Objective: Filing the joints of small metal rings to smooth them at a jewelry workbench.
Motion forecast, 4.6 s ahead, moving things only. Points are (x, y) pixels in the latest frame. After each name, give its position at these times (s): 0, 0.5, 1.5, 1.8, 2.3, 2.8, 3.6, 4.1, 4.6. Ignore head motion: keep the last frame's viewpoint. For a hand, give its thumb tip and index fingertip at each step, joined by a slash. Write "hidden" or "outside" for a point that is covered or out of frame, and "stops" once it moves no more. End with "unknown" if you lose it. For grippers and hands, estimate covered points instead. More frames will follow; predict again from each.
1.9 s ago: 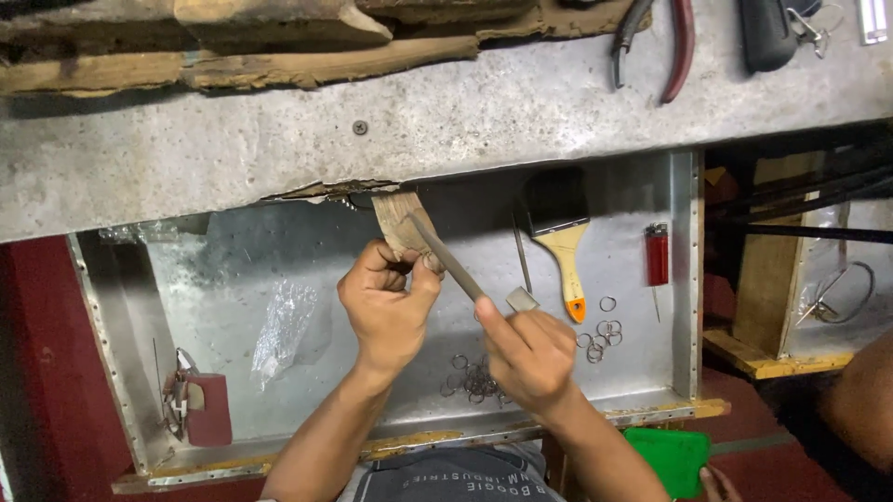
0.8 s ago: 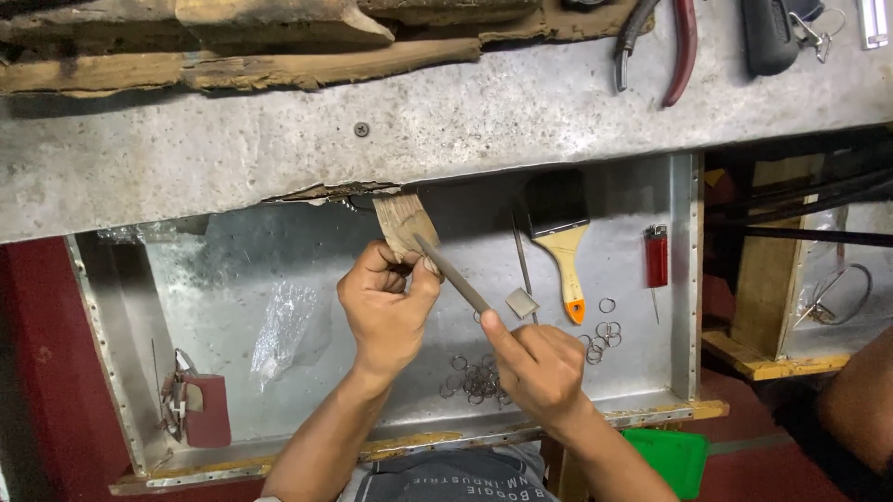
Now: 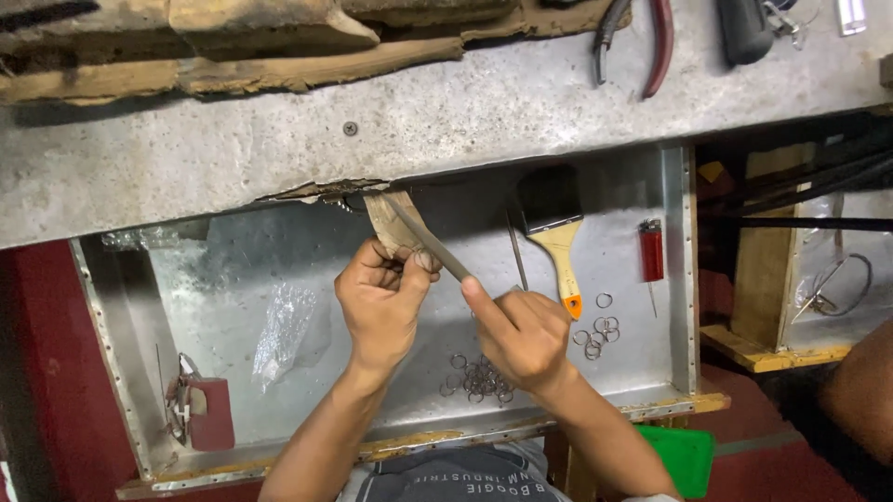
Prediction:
flat tapered metal file: (440, 251) (457, 310) (448, 272) (431, 277) (417, 286) (408, 277) (421, 286) (461, 303) (474, 302)
small metal ring: (426, 258) (455, 330) (397, 266) (397, 263) (386, 270) (388, 269) (390, 271) (420, 338) (444, 353)
left hand: (423, 254)/(420, 263) (458, 317)/(448, 325) (397, 263)/(389, 262) (397, 260)/(390, 261) (386, 265)/(383, 265) (386, 264)/(381, 263) (387, 265)/(382, 261) (411, 325)/(405, 328) (411, 356)/(404, 337)
right hand: (494, 297)/(463, 281) (461, 335)/(463, 326) (476, 317)/(483, 287) (468, 318)/(461, 308) (466, 325)/(450, 316) (459, 321)/(436, 314) (471, 325)/(445, 322) (436, 359)/(450, 331) (458, 356)/(459, 349)

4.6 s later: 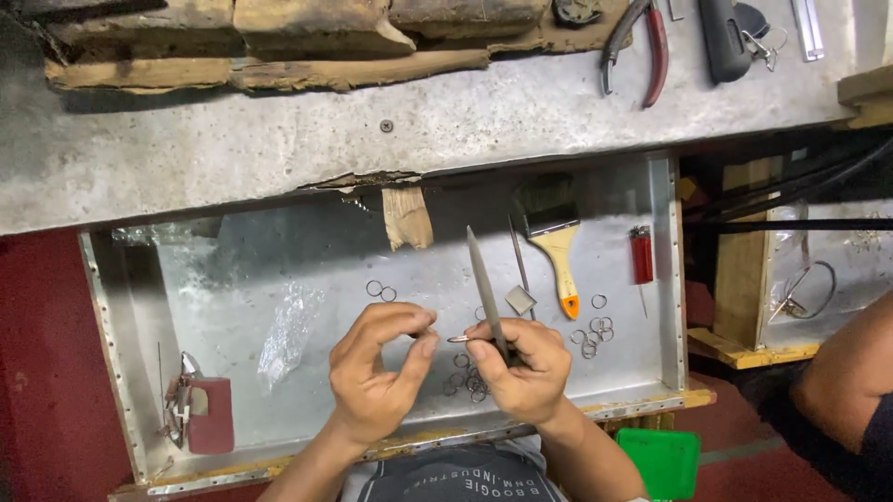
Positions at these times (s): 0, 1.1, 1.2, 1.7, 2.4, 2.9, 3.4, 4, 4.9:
flat tapered metal file: (486, 291) (471, 282) (471, 283) (480, 291) (467, 317) (471, 319) (475, 315) (458, 269) (434, 263)
small metal ring: (458, 339) (450, 340) (450, 341) (455, 332) (448, 338) (448, 338) (450, 337) (420, 259) (419, 262)
left hand: (431, 338)/(424, 320) (443, 346)/(441, 325) (442, 346)/(443, 322) (444, 345)/(441, 333) (443, 329)/(439, 325) (441, 332)/(440, 323) (441, 337)/(431, 336) (421, 258)/(413, 263) (416, 260)/(410, 260)
right hand: (472, 341)/(471, 336) (473, 340)/(463, 332) (472, 340)/(463, 334) (473, 341)/(466, 331) (449, 359)/(458, 340) (455, 354)/(464, 339) (463, 346)/(468, 338) (479, 319)/(490, 291) (471, 303)/(450, 291)

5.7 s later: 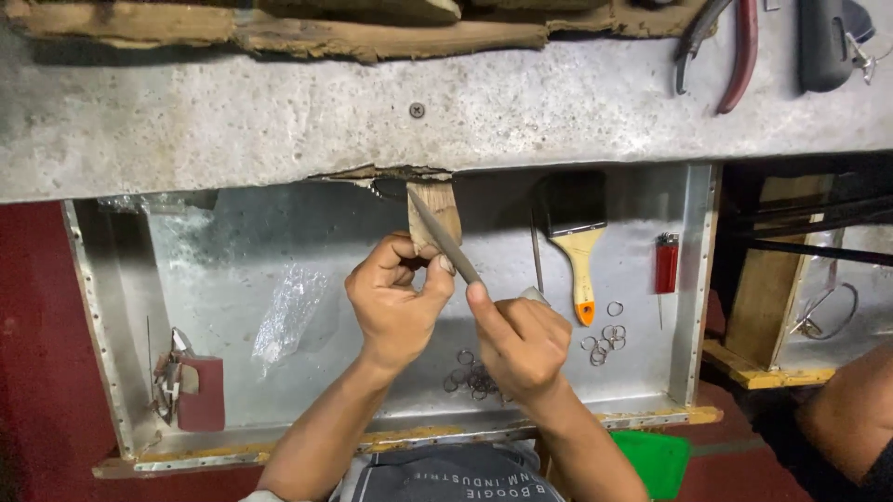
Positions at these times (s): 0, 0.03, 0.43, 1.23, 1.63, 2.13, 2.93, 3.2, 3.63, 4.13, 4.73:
flat tapered metal file: (451, 250) (452, 247) (471, 284) (463, 248) (453, 248) (454, 249) (488, 241) (486, 237) (484, 291) (484, 258) (475, 273)
small metal ring: (442, 259) (443, 259) (444, 260) (448, 258) (443, 257) (443, 258) (474, 309) (470, 313) (481, 325) (461, 274) (445, 258)
left hand: (443, 258)/(433, 258) (443, 258)/(433, 258) (444, 259)/(435, 257) (443, 257)/(437, 258) (440, 258)/(436, 258) (441, 257)/(435, 259) (467, 311)/(471, 294) (475, 322)/(471, 319) (473, 329)/(464, 329) (453, 267)/(451, 263) (443, 256)/(440, 260)
right hand: (501, 294)/(479, 293) (502, 292)/(477, 291) (508, 328)/(494, 321) (502, 299)/(483, 287) (498, 297)/(475, 278) (498, 289)/(472, 278) (489, 301)/(483, 292) (489, 316)/(481, 308) (489, 328)/(490, 332) (505, 312)/(496, 293) (513, 323)/(493, 303)

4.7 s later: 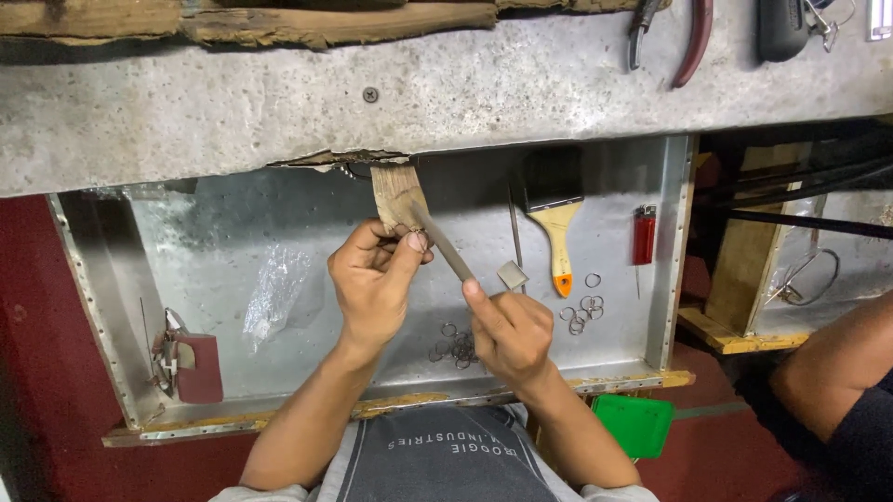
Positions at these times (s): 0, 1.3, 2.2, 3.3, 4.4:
flat tapered metal file: (449, 252) (454, 264) (448, 223) (436, 222) (462, 241)
right hand: (487, 299)/(466, 280) (485, 302)/(464, 285) (486, 263)/(459, 251) (486, 265)/(456, 252) (506, 285)/(478, 270)

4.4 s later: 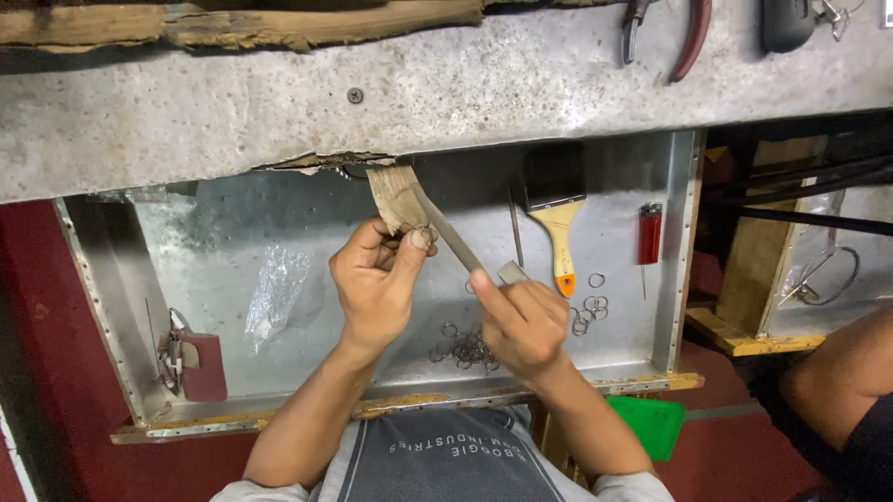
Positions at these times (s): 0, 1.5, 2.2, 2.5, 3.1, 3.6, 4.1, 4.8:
flat tapered metal file: (455, 243) (444, 230) (449, 255) (449, 228) (475, 293) (470, 261) (427, 212) (438, 268)
small metal ring: (423, 236) (422, 236) (421, 238) (427, 242) (460, 313) (448, 308) (426, 285) (394, 214)
left hand: (419, 231)/(421, 232) (421, 232)/(422, 234) (421, 232)/(422, 233) (425, 235)/(422, 241) (449, 314)/(450, 313) (441, 321)/(441, 315) (415, 283)/(411, 278) (385, 220)/(387, 223)
right hand: (501, 286)/(471, 271) (493, 271)/(461, 258) (497, 291)/(467, 278) (490, 276)/(468, 259) (466, 312)/(470, 312) (474, 316)/(463, 298) (433, 279)/(427, 278) (459, 325)/(454, 297)

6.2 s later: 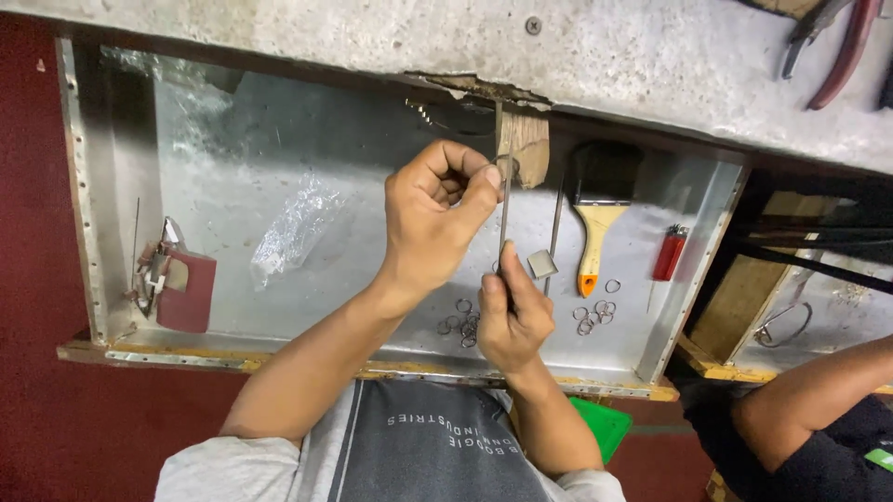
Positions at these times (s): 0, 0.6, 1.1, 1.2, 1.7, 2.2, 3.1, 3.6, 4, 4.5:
flat tapered metal file: (504, 209) (503, 211) (504, 222) (505, 222) (497, 244) (551, 276) (580, 196) (594, 234) (576, 201) (504, 225)
small metal ring: (504, 169) (504, 167) (504, 174) (504, 176) (476, 194) (513, 288) (521, 265) (526, 293) (521, 272) (492, 172)
left hand: (490, 173)/(488, 179) (489, 175)/(488, 179) (491, 175)/(487, 173) (490, 176)/(487, 174) (467, 194)/(460, 195) (498, 277)/(504, 274) (503, 273)/(509, 246) (523, 290)/(529, 284) (516, 273)/(519, 260) (479, 177)/(481, 180)
right hand: (498, 278)/(505, 247) (502, 284)/(511, 253) (513, 300)/(517, 268) (513, 306)/(516, 275) (513, 316)/(513, 290) (531, 300)/(523, 291) (538, 269)/(531, 261) (535, 290)/(528, 280) (533, 270)/(524, 263) (521, 292)/(524, 261)

